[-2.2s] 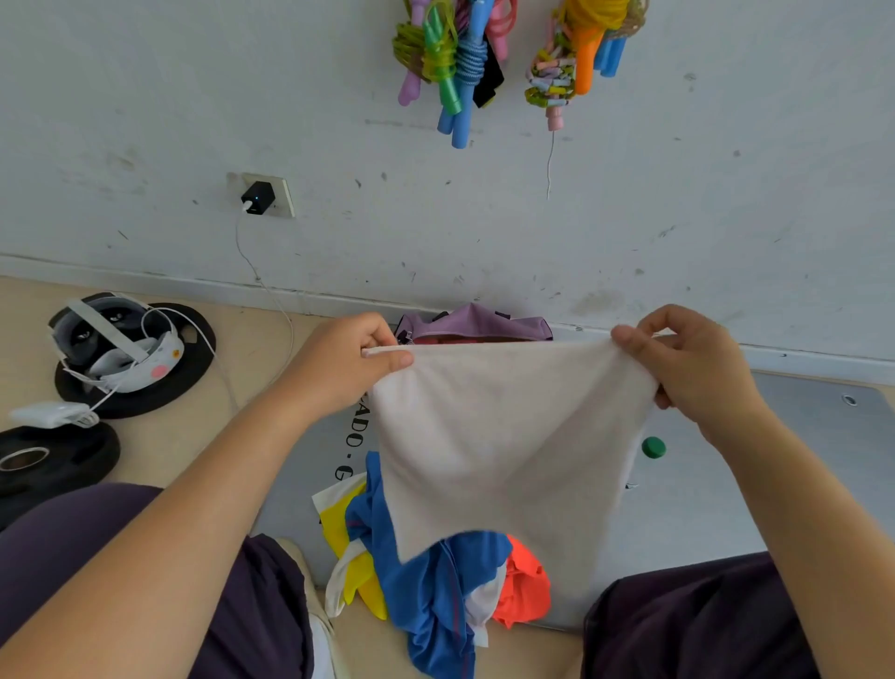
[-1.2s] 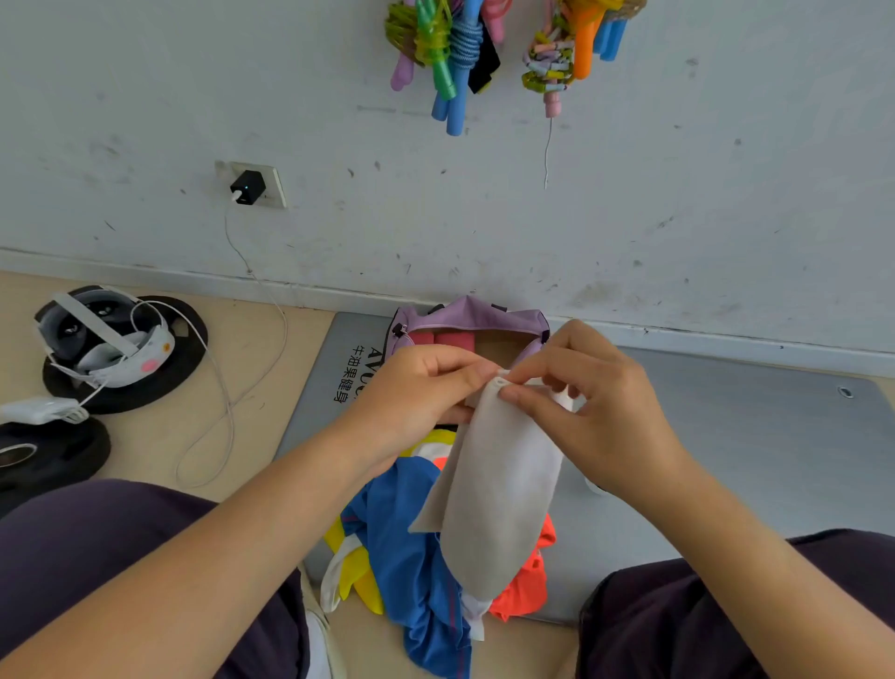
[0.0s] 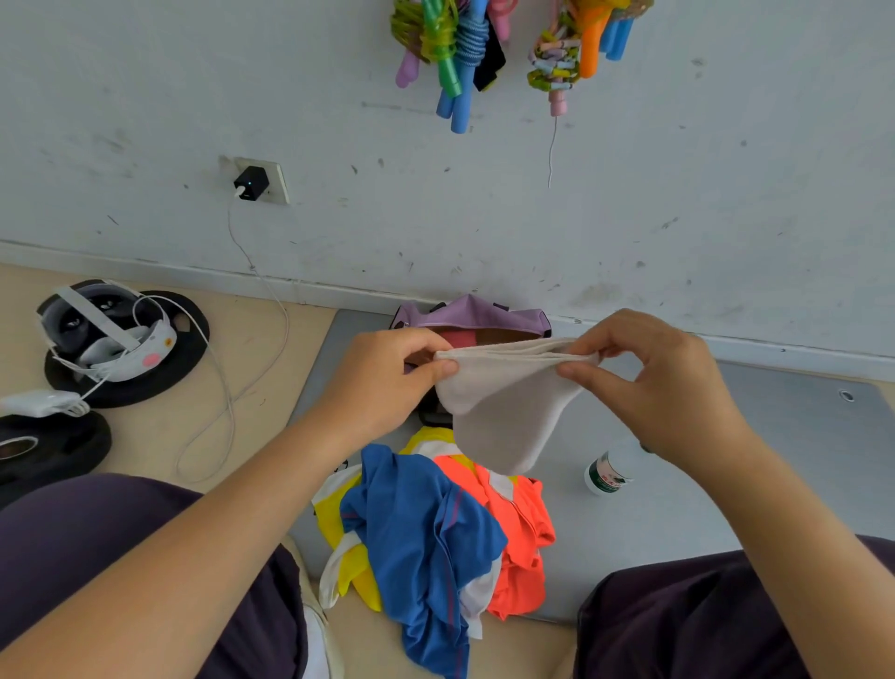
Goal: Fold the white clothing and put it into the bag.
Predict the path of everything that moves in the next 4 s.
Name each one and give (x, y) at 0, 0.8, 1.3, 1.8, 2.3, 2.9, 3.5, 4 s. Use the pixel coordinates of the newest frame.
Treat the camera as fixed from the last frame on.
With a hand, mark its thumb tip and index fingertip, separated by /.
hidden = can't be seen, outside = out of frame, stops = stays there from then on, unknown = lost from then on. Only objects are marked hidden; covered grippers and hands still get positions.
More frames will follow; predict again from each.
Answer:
white cloth: (509, 399) (504, 418) (499, 419) (492, 405) (488, 392) (507, 421) (494, 406) (508, 401)
left hand: (453, 358)/(458, 352) (491, 383)/(502, 367) (470, 326)/(470, 336) (434, 306)/(434, 276) (451, 371)/(451, 336) (470, 340)/(486, 339) (465, 332)/(447, 313) (476, 397)/(462, 370)
right hand: (566, 365)/(577, 357) (608, 301)/(572, 319) (560, 349)/(536, 336) (566, 337)/(558, 305) (547, 383)/(540, 356) (585, 321)/(566, 340) (564, 350)/(575, 296) (544, 406)/(545, 389)

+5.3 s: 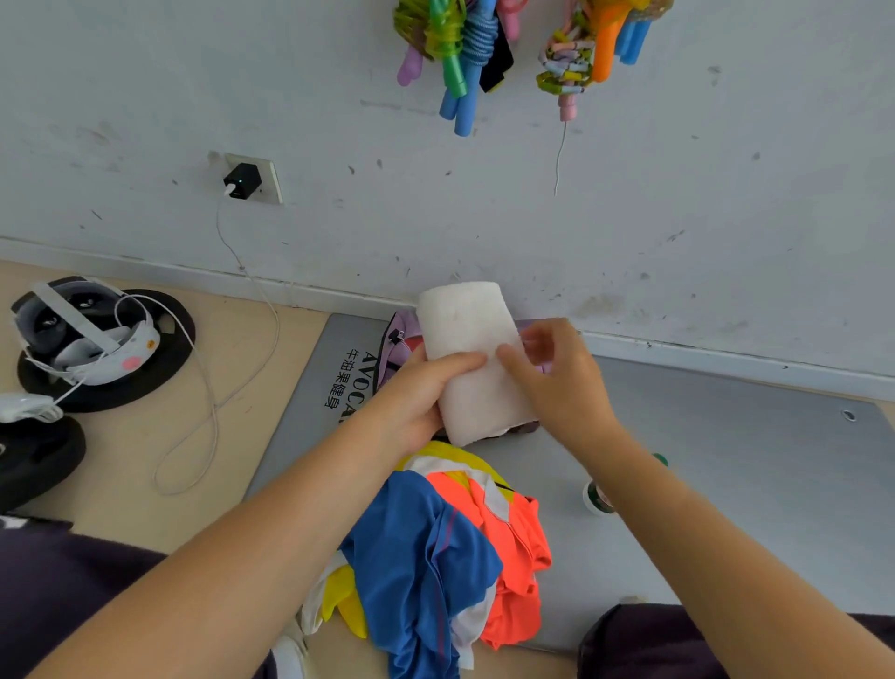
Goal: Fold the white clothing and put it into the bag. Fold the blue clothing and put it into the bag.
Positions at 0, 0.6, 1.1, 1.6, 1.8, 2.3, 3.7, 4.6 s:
white cloth: (475, 364) (495, 342) (495, 379) (483, 366) (485, 368) (491, 364) stops
blue T-shirt with pink seams: (421, 563) (421, 563) (421, 563) (421, 563) (421, 563) (421, 563) (486, 469) (496, 491)
left hand: (485, 357)/(483, 334) (454, 346)/(449, 346) (455, 389)/(443, 379) (451, 377)/(438, 370) (451, 378)/(437, 373) (420, 430)/(422, 435) (521, 456)/(514, 447) (549, 449)/(525, 423)
right hand: (499, 348)/(517, 344) (495, 339)/(503, 340) (503, 368)/(507, 361) (487, 359)/(496, 363) (483, 363)/(505, 352) (426, 503)/(447, 502) (557, 388)/(522, 389) (523, 419)/(496, 427)

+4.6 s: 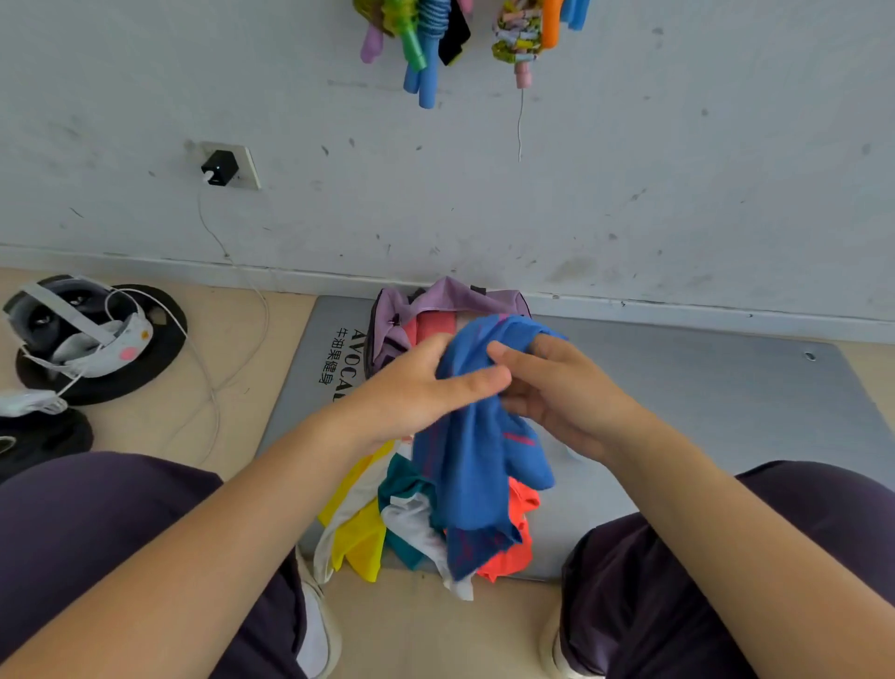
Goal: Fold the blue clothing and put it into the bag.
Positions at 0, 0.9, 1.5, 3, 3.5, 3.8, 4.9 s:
blue T-shirt with pink seams: (478, 427) (466, 362) (463, 464) (452, 424) (455, 439) (453, 440) (443, 469)
left hand: (508, 362)/(492, 352) (388, 287)/(390, 307) (479, 356)/(467, 368) (487, 344)/(492, 358) (489, 374)/(461, 384) (499, 395)/(484, 403) (463, 345)/(476, 351)
right hand: (490, 348)/(470, 360) (557, 290)/(526, 307) (496, 397)/(491, 361) (486, 343)/(455, 363) (497, 344)/(481, 363) (495, 356)/(478, 374) (471, 401)/(473, 380)

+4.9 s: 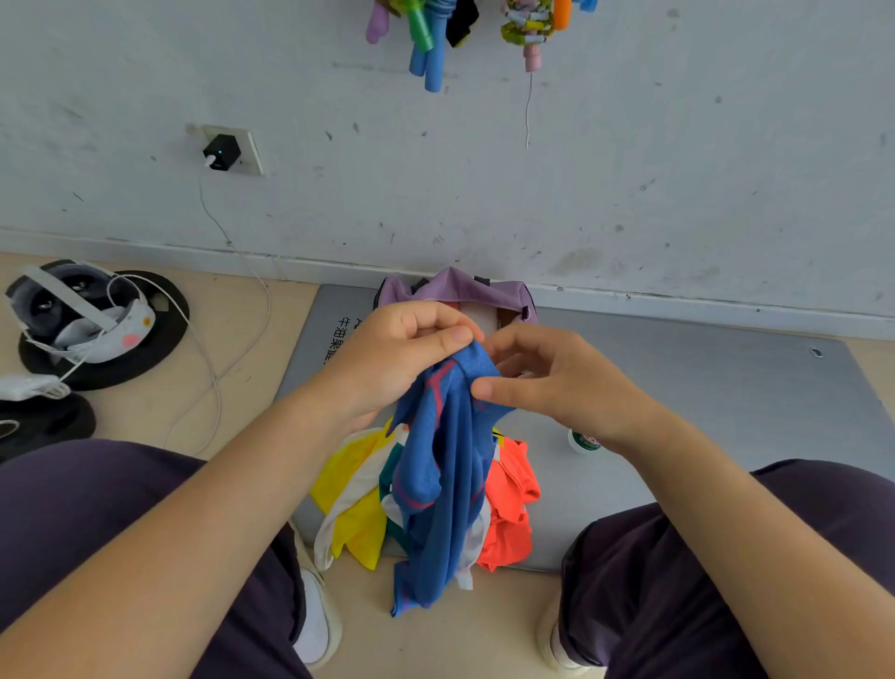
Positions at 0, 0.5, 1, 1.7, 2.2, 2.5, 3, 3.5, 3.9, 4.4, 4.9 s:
blue T-shirt with pink seams: (445, 459) (450, 457) (433, 440) (472, 448) (467, 455) (496, 444) (483, 446) (479, 440) (462, 445) (463, 433) (465, 451)
left hand: (467, 334)/(480, 340) (489, 361)/(442, 385) (437, 306)/(428, 330) (496, 387)/(509, 354) (498, 366)/(503, 361) (440, 399)/(425, 409) (395, 348)/(410, 326) (399, 312)/(396, 315) (384, 298)/(379, 304) (385, 299)/(392, 318) (396, 358)/(365, 364)
right hand: (474, 390)/(476, 370) (498, 339)/(500, 348) (511, 328)/(505, 346) (507, 352)/(464, 360) (509, 327)/(498, 353) (574, 276)/(564, 310) (589, 293)/(580, 324) (593, 288)/(587, 323) (592, 291)/(583, 320) (612, 291)/(605, 324) (579, 356)/(589, 373)

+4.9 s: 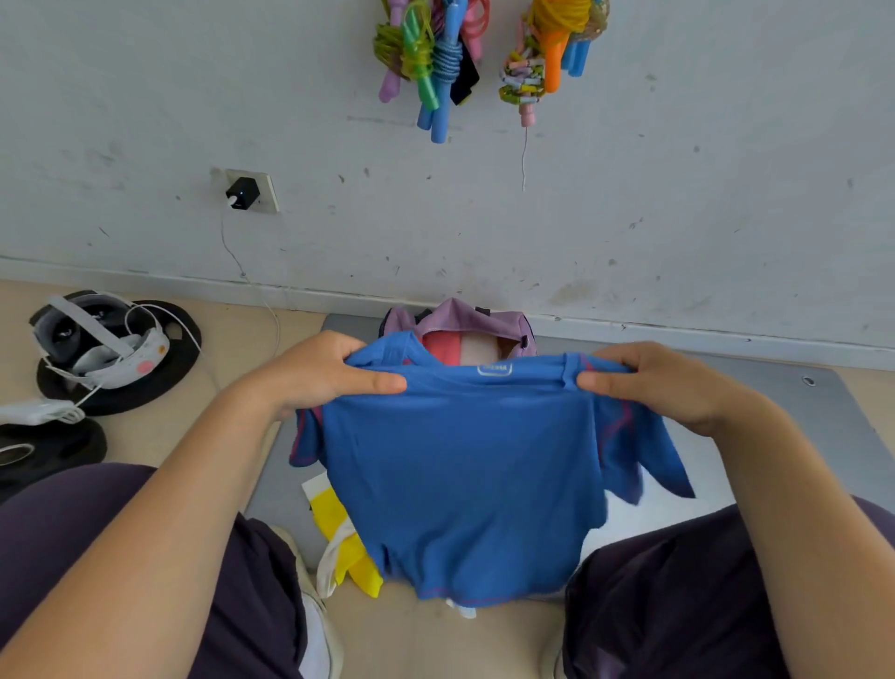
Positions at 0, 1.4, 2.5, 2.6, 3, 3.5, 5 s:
blue T-shirt with pink seams: (468, 469) (463, 375) (437, 491) (434, 501) (435, 508) (440, 499) (460, 429)
left hand: (406, 382)/(376, 389) (386, 328)/(346, 363) (381, 412)/(363, 398) (371, 426)/(353, 422) (378, 472)/(363, 490) (370, 452)/(375, 455) (333, 390)/(339, 371)
right hand: (572, 381)/(582, 397) (561, 331)/(569, 360) (498, 399)/(513, 394) (509, 410)/(522, 419) (497, 467)/(510, 481) (513, 472)/(505, 475) (597, 392)/(588, 379)

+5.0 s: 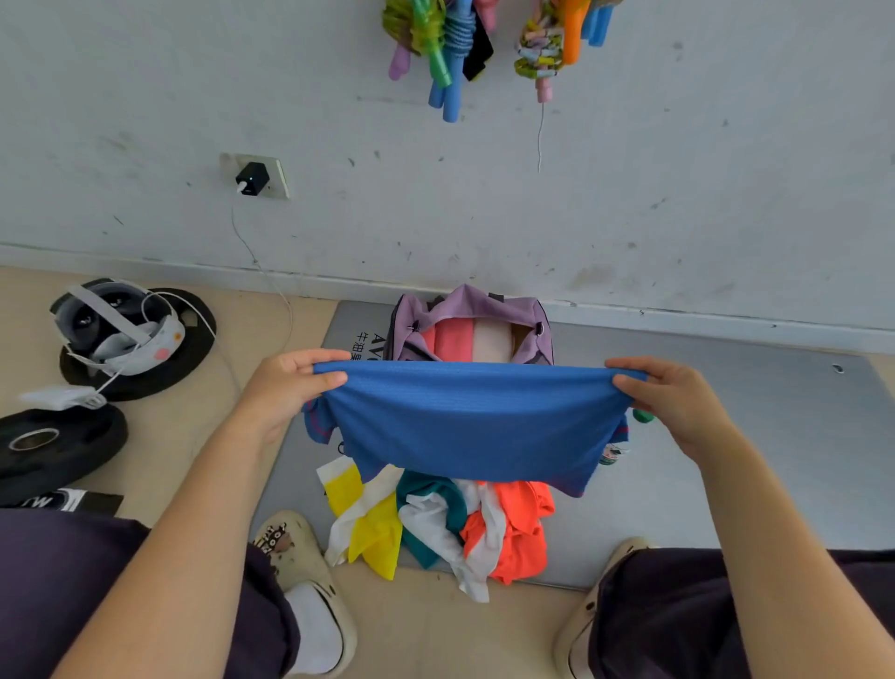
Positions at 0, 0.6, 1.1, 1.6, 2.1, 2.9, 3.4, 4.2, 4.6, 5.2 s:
blue T-shirt with pink seams: (473, 417) (482, 392) (476, 372) (470, 450) (462, 486) (454, 523) (452, 504) (458, 493) stops
left hand: (344, 377)/(350, 357) (326, 342)/(333, 343) (328, 306)/(331, 317) (358, 473)/(342, 479) (379, 514)/(376, 516) (354, 527)/(341, 555) (417, 451)/(417, 440) (410, 430)/(407, 431) (418, 437)/(425, 420) (425, 438)/(411, 439)
right hand: (615, 379)/(606, 366) (640, 358)/(642, 372) (644, 326)/(633, 334) (570, 507)/(585, 500) (535, 516)/(540, 539) (555, 527)/(561, 571) (508, 457)/(505, 450) (506, 437)/(507, 439) (490, 451)/(484, 435) (494, 440)/(507, 438)

